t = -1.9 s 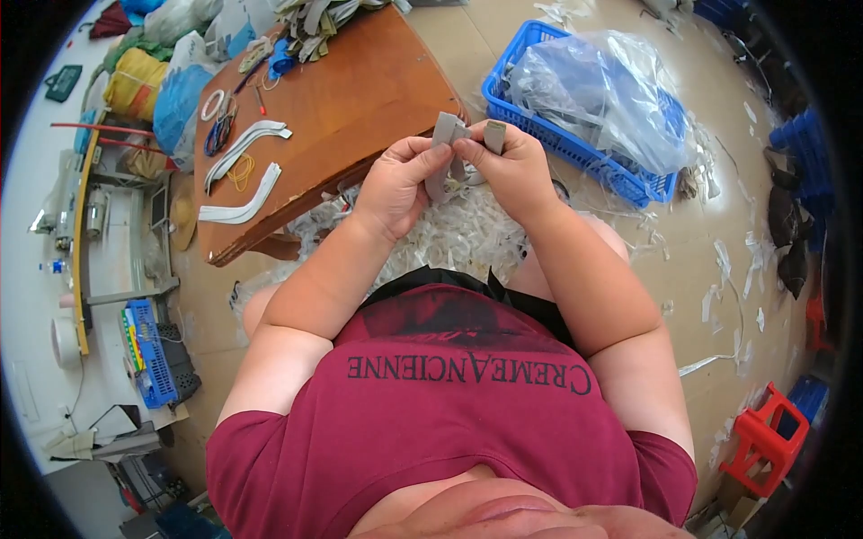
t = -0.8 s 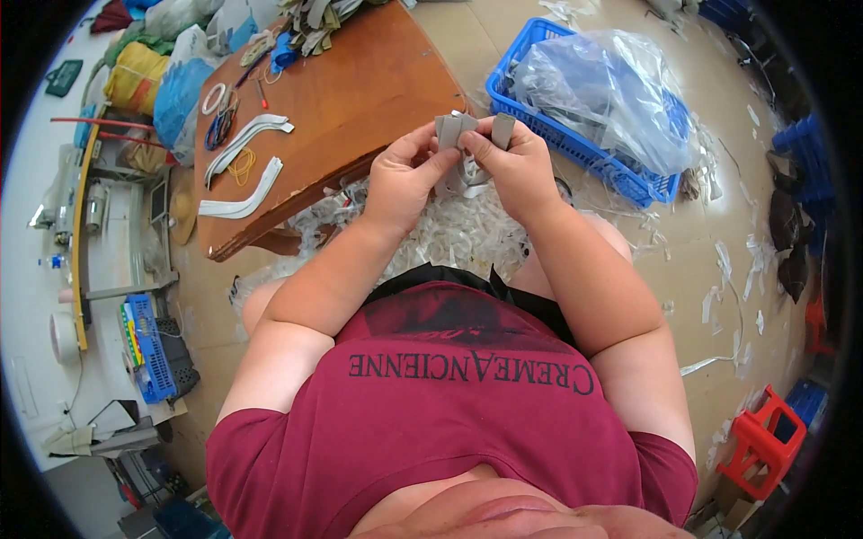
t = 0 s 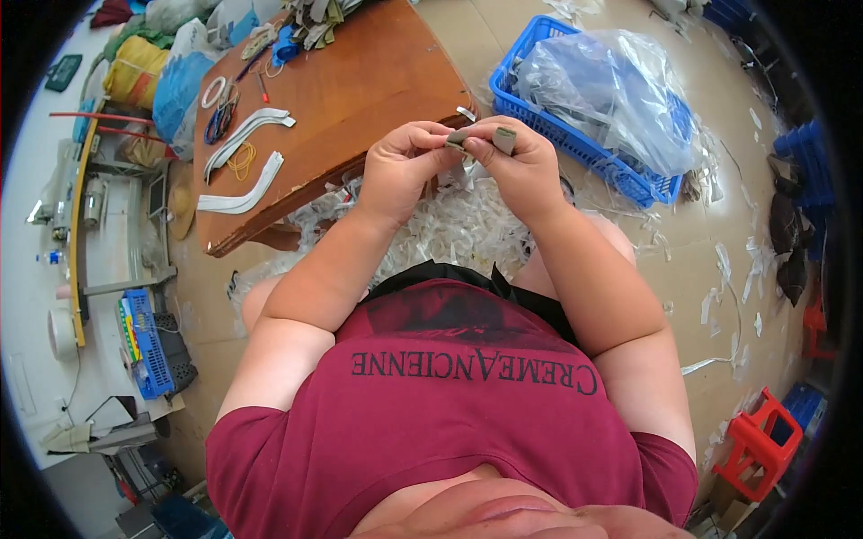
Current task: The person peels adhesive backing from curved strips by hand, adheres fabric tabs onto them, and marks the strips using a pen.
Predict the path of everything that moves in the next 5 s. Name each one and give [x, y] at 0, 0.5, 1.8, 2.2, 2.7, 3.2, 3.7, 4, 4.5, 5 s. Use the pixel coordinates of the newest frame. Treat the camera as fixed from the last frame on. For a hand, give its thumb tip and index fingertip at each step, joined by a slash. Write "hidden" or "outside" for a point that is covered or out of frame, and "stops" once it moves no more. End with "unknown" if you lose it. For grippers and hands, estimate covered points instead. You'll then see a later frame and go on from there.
bunch of curved grey strips: [503, 141] [490, 148] [502, 155] [493, 176] [488, 181] [496, 165] [473, 134] [484, 142] [478, 152] [492, 167]
curved grey strip: [454, 148] [455, 163] [450, 164] [452, 204] [463, 202] [468, 178] [455, 179] [448, 180] [439, 181] [449, 183]
left hand: [450, 153]/[441, 148] [436, 183]/[430, 173] [442, 184]/[438, 172] [442, 211]/[443, 198] [446, 213]/[445, 200] [460, 189]/[456, 175] [415, 219]/[417, 206] [435, 177]/[437, 150] [443, 178]/[444, 170] [455, 160]/[464, 148]
right hand: [469, 143]/[464, 135] [463, 153]/[464, 134] [465, 175]/[453, 157] [460, 220]/[446, 190] [456, 234]/[445, 197] [462, 196]/[450, 176] [527, 109]/[514, 103] [488, 132]/[477, 128] [478, 139]/[473, 136] [474, 148]/[461, 148]

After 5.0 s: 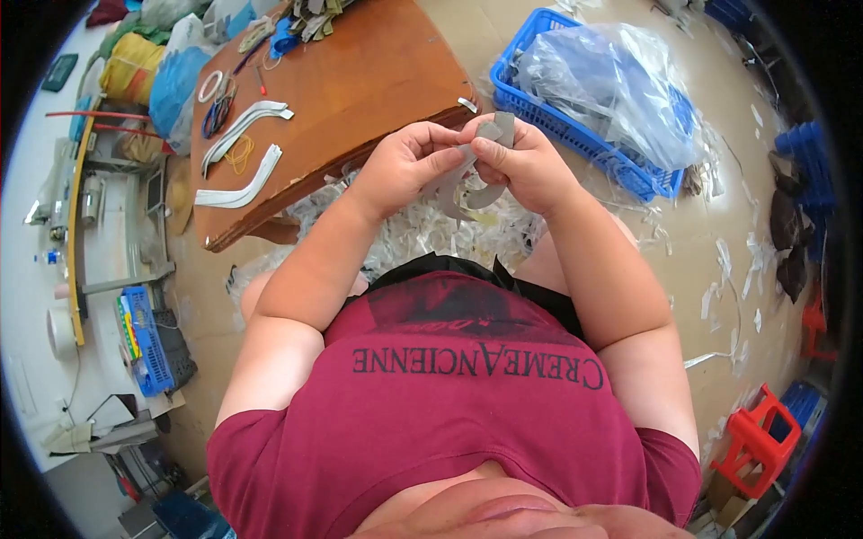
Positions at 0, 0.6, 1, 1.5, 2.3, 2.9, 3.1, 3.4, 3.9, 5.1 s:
bunch of curved grey strips: [496, 159] [473, 145] [433, 190] [333, 345] [315, 321] [314, 347] [324, 324] [363, 261] [401, 182] [399, 172]
curved grey strip: [452, 175] [432, 153] [239, 193] [241, 245] hidden hidden hidden hidden hidden hidden
left hand: [458, 152]/[467, 140] [423, 158]/[437, 164] [237, 200]/[251, 188] [238, 248]/[246, 237] [301, 296]/[297, 288] [305, 323]/[298, 316] [318, 303]/[323, 284] [340, 282]/[348, 258] [260, 181]/[252, 169] [257, 164]/[258, 156]
right hand: [478, 140]/[465, 139] [449, 141]/[435, 133] [410, 171]/[385, 158] [297, 320]/[290, 294] [301, 307]/[315, 288] [304, 331]/[297, 305] [310, 299]/[300, 278] [332, 216]/[325, 205] [397, 151]/[396, 152] [391, 165]/[384, 162]

